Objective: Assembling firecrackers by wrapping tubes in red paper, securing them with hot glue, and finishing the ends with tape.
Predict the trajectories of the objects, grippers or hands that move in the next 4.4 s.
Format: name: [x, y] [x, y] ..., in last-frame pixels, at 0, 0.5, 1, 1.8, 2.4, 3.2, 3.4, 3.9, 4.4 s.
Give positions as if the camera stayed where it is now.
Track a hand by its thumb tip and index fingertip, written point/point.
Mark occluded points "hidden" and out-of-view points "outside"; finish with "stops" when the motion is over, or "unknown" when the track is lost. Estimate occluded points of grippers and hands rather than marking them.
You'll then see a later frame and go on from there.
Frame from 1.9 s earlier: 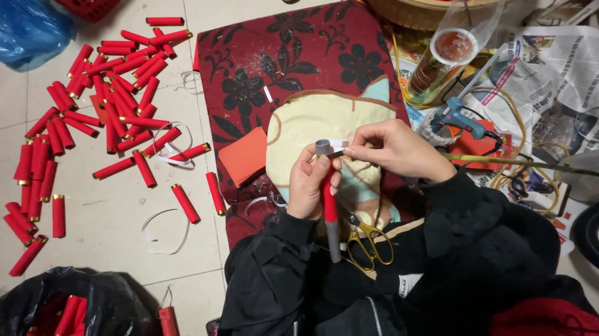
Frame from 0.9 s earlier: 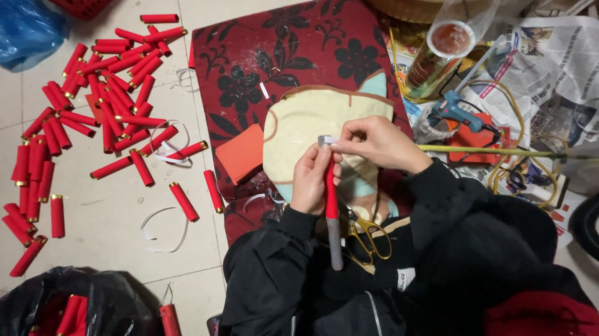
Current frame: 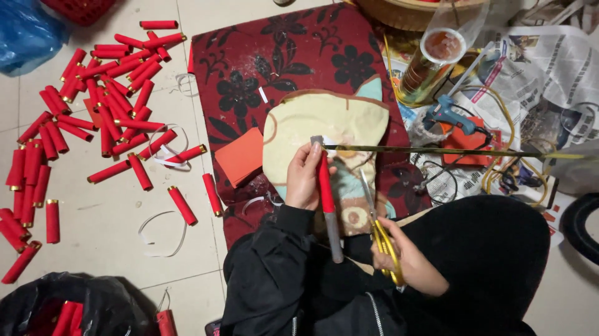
grey rolling rod: [328, 200] [328, 199] [328, 208] [333, 203] [359, 176] [376, 147] [352, 147] [348, 157] [350, 147]
red paper tube with gold trim: [325, 181] [324, 181] [323, 184] [318, 184] [186, 172] [187, 130] stops
red paper wrapper: [241, 155] [241, 155] [241, 155] [241, 155] [241, 155] [273, 127] [316, 156] [321, 146] [321, 141]
gold-handled scissors: [377, 229] [349, 202] [371, 207] [365, 244] stops
gold tape strip with white backing: [445, 151] [444, 150] [411, 179] hidden hidden hidden hidden hidden hidden
left hand: [318, 146]/[321, 146] [317, 148]/[317, 147] [307, 148]/[322, 146] [306, 146]/[313, 147] [236, 161]/[219, 155] [263, 148]/[265, 140] [316, 171]/[310, 173] [323, 161]/[318, 163] [313, 152]/[316, 147]
right hand: [374, 254]/[374, 220] [342, 220]/[343, 186] [368, 221]/[368, 200] [343, 216]/[328, 220] [381, 203]/[371, 206] [394, 166]/[382, 155] [379, 158]/[377, 141] [363, 156]/[362, 155] [341, 154]/[341, 148]

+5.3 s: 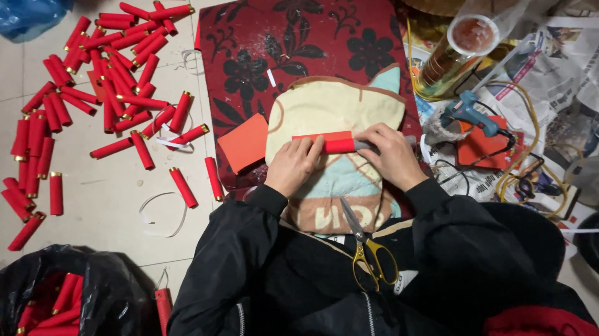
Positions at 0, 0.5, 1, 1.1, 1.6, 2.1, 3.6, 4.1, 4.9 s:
grey rolling rod: [354, 146] [353, 144] [354, 152] [353, 152] [353, 144] [355, 142] [345, 137] [349, 138] [353, 134]
blue hot glue gun: [470, 113] [470, 113] [470, 113] [470, 113] [470, 113] [470, 113] [334, 127] [382, 127] [464, 106]
left hand: [316, 152]/[319, 141] [314, 152]/[315, 145] [311, 167]/[311, 151] [311, 166]/[312, 152] [312, 148]/[314, 142] [344, 173]/[335, 146] [339, 170]/[330, 143] [341, 169]/[331, 140] [344, 155]/[330, 129]
right hand: [359, 152]/[356, 137] [340, 152]/[339, 145] [344, 162]/[343, 149] [342, 161]/[343, 148] [343, 153]/[346, 145] [370, 131]/[373, 118] [340, 139]/[344, 124] [389, 139]/[395, 125] [463, 115]/[494, 99]

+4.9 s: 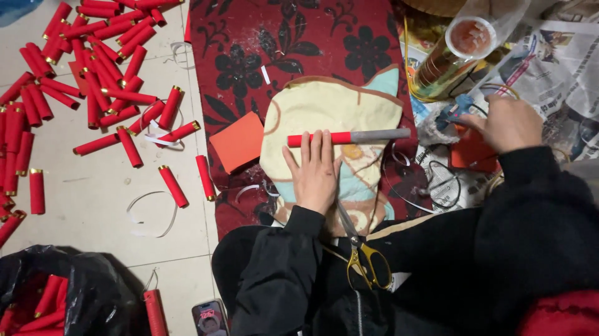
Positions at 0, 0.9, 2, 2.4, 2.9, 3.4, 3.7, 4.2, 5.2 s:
grey rolling rod: [349, 137] [368, 160] [325, 187] [319, 184] [312, 174] [323, 179] [322, 178] [307, 180] [305, 175]
red paper wrapper: [319, 139] [344, 147] [320, 151] [312, 149] [304, 148] [320, 154] [319, 153] [301, 156] [306, 157]
gold tape strip with white backing: hidden hidden [428, 199] [423, 173] [470, 198] [464, 194] [461, 191] [455, 192] [451, 173]
left hand: [340, 158]/[326, 131] [317, 154]/[295, 116] [315, 152]/[329, 148] [306, 148]/[320, 147] [308, 158]/[318, 139] [322, 165]/[331, 145] [324, 162]/[332, 143] [334, 165]/[314, 141] [305, 158]/[311, 130]
right hand: [458, 119]/[489, 104] [363, 163]/[362, 151] [436, 146]/[434, 142] [387, 170]/[393, 172] [368, 175]/[355, 161] [351, 165]/[353, 145] [352, 160]/[351, 153] [343, 169]/[338, 165] [326, 153]/[323, 151]

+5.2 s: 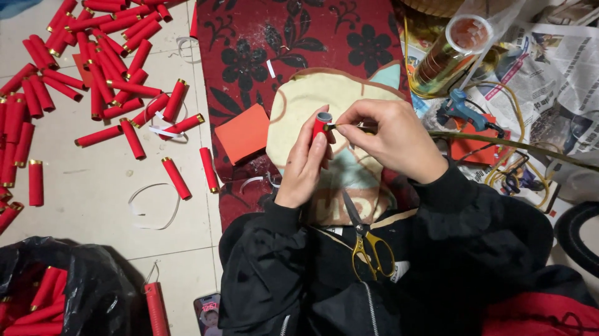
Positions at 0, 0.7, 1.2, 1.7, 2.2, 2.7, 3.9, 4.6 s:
grey rolling rod: [317, 154] [319, 162] [324, 176] [328, 180] [327, 184] [334, 185] [333, 191] [340, 194]
red paper wrapper: [319, 136] [320, 144] [323, 157] [327, 165] [325, 166] [332, 169] [333, 162] [336, 169]
gold-handled scissors: [363, 235] [363, 235] [363, 235] [363, 235] [363, 235] [363, 235] [363, 235] [362, 202]
gold tape strip with white backing: [468, 137] [474, 150] [487, 149] [483, 142] [500, 138] [487, 136] [453, 153] [457, 155]
left hand: [318, 137]/[324, 111] [313, 130]/[329, 121] [329, 136]/[334, 119] [318, 136]/[330, 127] [314, 132]/[331, 127] [329, 142]/[333, 132] [331, 124]/[340, 131] [332, 133]/[333, 139]
right hand: [341, 129]/[338, 127] [351, 141]/[358, 137] [367, 145]/[371, 141] [368, 127]/[373, 123] [382, 130]/[388, 124] [372, 128]/[377, 123] [378, 208]/[385, 202] [355, 222]/[358, 191]

